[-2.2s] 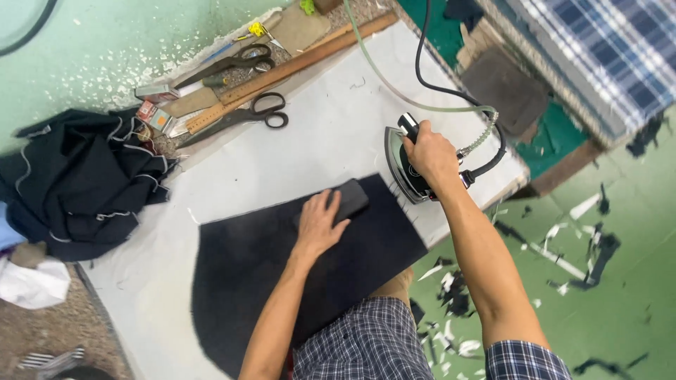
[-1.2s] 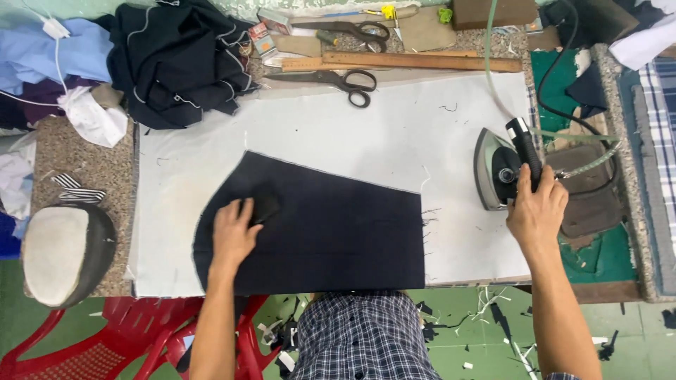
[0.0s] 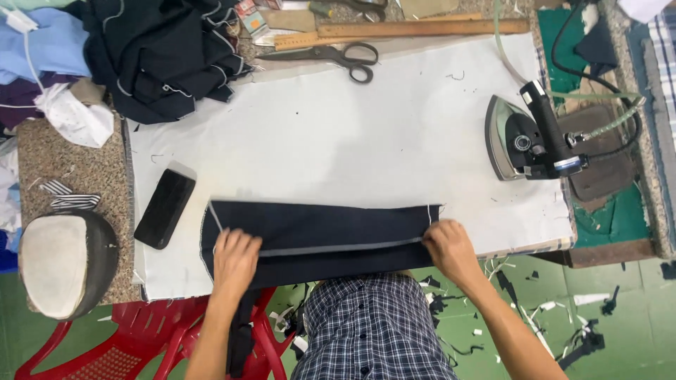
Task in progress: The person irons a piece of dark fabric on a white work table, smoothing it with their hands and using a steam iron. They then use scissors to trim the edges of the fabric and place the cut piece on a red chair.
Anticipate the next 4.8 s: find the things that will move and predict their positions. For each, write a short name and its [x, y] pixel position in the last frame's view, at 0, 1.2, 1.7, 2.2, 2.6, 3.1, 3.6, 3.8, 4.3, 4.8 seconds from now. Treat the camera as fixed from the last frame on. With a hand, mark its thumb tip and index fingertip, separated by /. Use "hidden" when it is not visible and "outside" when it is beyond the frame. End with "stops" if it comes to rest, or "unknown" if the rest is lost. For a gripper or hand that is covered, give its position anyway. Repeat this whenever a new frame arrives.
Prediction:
dark navy fabric piece: [322, 241] [322, 175] [324, 175] [324, 179] [320, 189] [320, 193] [320, 201] stops
left hand: [257, 249]/[260, 240] [303, 188]/[283, 164] [296, 201]/[285, 185] [274, 213]/[263, 199] [282, 264]/[275, 252] [282, 259]/[273, 249] [280, 265]/[273, 255] [332, 240]/[325, 228] [332, 252]/[320, 250] [335, 240]/[327, 220]
right hand: [427, 242]/[427, 240] [405, 187]/[417, 162] [410, 204]/[416, 187] [418, 203]/[429, 186] [435, 235]/[440, 222] [425, 242]/[439, 225] [477, 238]/[478, 230] [419, 231]/[414, 223] [406, 247]/[414, 242] [384, 220]/[388, 197]

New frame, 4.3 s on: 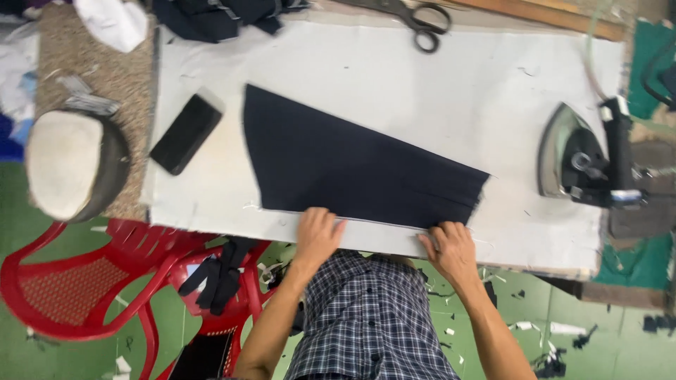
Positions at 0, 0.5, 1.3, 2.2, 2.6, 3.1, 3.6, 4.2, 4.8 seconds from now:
left hand: [346, 223]/[334, 218] [352, 212]/[350, 190] [326, 156]/[315, 145] [321, 179]/[309, 156] [349, 189]/[343, 177] [358, 193]/[352, 184] [348, 209]/[339, 211] [295, 194]/[289, 194] [335, 191]/[332, 175]
right hand: [422, 237]/[431, 234] [408, 204]/[418, 182] [409, 205]/[419, 182] [506, 227]/[528, 214] [456, 213]/[454, 204] [437, 211]/[450, 192] [424, 232]/[427, 221] [434, 226]/[437, 225] [560, 196]/[616, 168]

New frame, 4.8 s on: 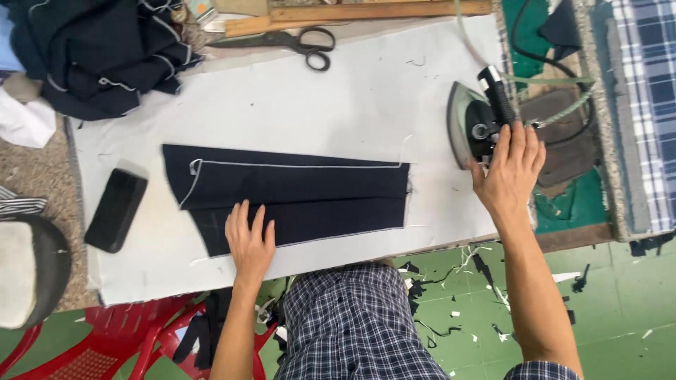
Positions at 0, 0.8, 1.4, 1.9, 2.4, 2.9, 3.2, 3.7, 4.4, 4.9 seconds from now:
steam iron: [484, 127] [448, 177] [321, 232] [297, 237] [303, 233] [261, 233] [227, 234] [217, 241] [210, 246] [219, 239]
dark navy fabric piece: [287, 198] [280, 186] stops
black rectangular pressing block: [116, 210] [116, 210] [116, 210] [116, 210] [116, 210] [116, 210] [116, 210] [116, 210] [112, 247] [248, 316]
left hand: [271, 221]/[263, 207] [308, 245]/[285, 227] [247, 257]/[224, 243] [234, 263]/[212, 248] [234, 262]/[213, 248] [236, 261]/[212, 247] [236, 263]/[215, 247] [125, 240]/[101, 233] [132, 258]/[100, 250] [262, 325]/[246, 303]
right hand: [473, 166]/[503, 129] [449, 181]/[450, 150] [297, 248]/[300, 219] [270, 255]/[274, 226] [279, 253]/[285, 225] [227, 247]/[246, 224] [191, 245]/[211, 224] [178, 249]/[199, 230] [166, 258]/[187, 234] [169, 252]/[183, 228]

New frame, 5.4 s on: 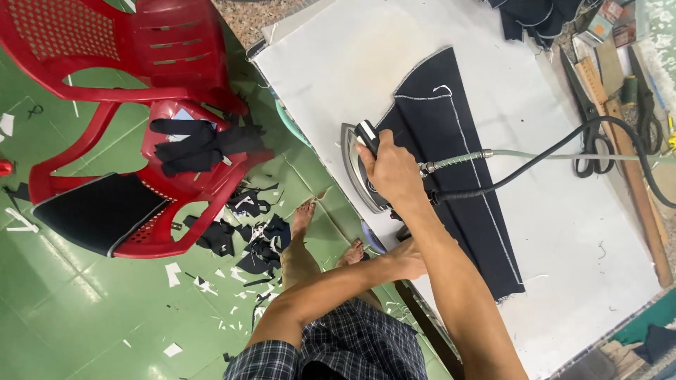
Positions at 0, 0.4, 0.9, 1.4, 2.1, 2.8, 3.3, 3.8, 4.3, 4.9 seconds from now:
steam iron: [374, 169] [366, 159] [359, 148] [430, 250] [507, 367] [572, 318] [573, 312] stops
dark navy fabric piece: [452, 177] [452, 177] [452, 177] [452, 177] [452, 177] [452, 177] [452, 177] [438, 197] [445, 198] [449, 192]
black rectangular pressing block: [376, 240] [402, 248] [270, 190] [367, 157] [367, 157] [449, 272] [329, 80] [334, 64] stops
left hand: [440, 273]/[449, 261] [421, 281]/[437, 276] [264, 183]/[271, 170] [357, 177]/[395, 167] [357, 178]/[394, 158] [433, 272]/[469, 283] [329, 105]/[350, 73] [453, 163]/[467, 150] [407, 162]/[412, 162] [370, 189]/[390, 189]
right hand: [361, 148]/[381, 143] [351, 139]/[372, 133] [344, 132]/[363, 125] [421, 247]/[435, 238] [506, 376]/[516, 367] [602, 303]/[607, 311] [584, 326]/[620, 328] [594, 345]/[603, 330] [492, 283]/[496, 282] [478, 327]/[477, 313]

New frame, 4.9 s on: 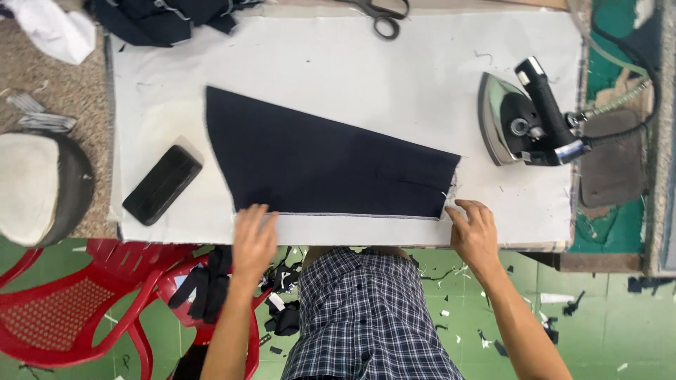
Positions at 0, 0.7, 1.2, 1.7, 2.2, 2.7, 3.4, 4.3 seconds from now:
steam iron: [523, 121] [523, 121] [523, 121] [523, 121] [523, 121] [523, 121] [523, 121] [491, 124]
left hand: [269, 226]/[277, 214] [286, 198]/[274, 185] [292, 191]/[285, 187] [283, 203]/[273, 208] [318, 223]/[307, 216] [332, 219]/[328, 203] [414, 227]/[411, 209] [313, 197]/[293, 176]
right hand: [462, 218]/[448, 210] [405, 212]/[405, 202] [419, 216]/[409, 208] [421, 221]/[412, 220] [393, 217]/[383, 212] [467, 254]/[468, 245] [543, 161]/[580, 122] [489, 103]/[503, 73]

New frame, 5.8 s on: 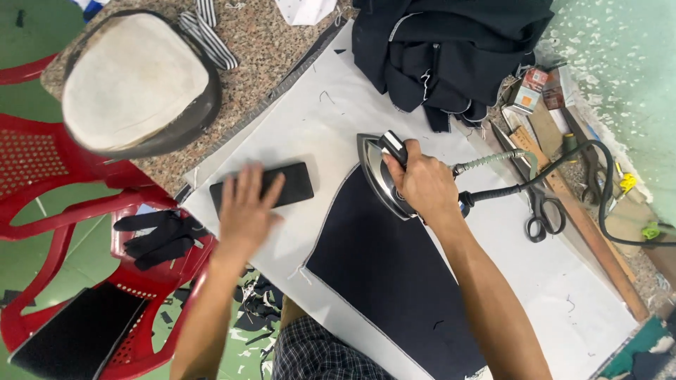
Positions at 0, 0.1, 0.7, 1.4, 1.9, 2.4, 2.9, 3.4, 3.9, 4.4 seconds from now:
steam iron: [399, 177] [398, 178] [401, 191] [399, 186] [398, 188] [396, 188] [355, 200] [345, 197] [385, 186] [392, 192]
black rectangular pressing block: [262, 189] [261, 189] [403, 321] [397, 313] stops
left hand: [278, 221]/[284, 176] [274, 212]/[280, 171] [412, 347]/[415, 310] [374, 314]/[351, 271] [341, 267]/[311, 241] [335, 271]/[306, 246] [331, 270]/[305, 247] stops
right hand: [387, 159]/[408, 152] [386, 159]/[408, 152] [385, 167]/[401, 155] [384, 162]/[405, 152] [383, 164]/[404, 156] [385, 162]/[404, 157] [333, 185]/[353, 173] [321, 183]/[342, 171] [369, 166]/[390, 154] [379, 170]/[398, 162]

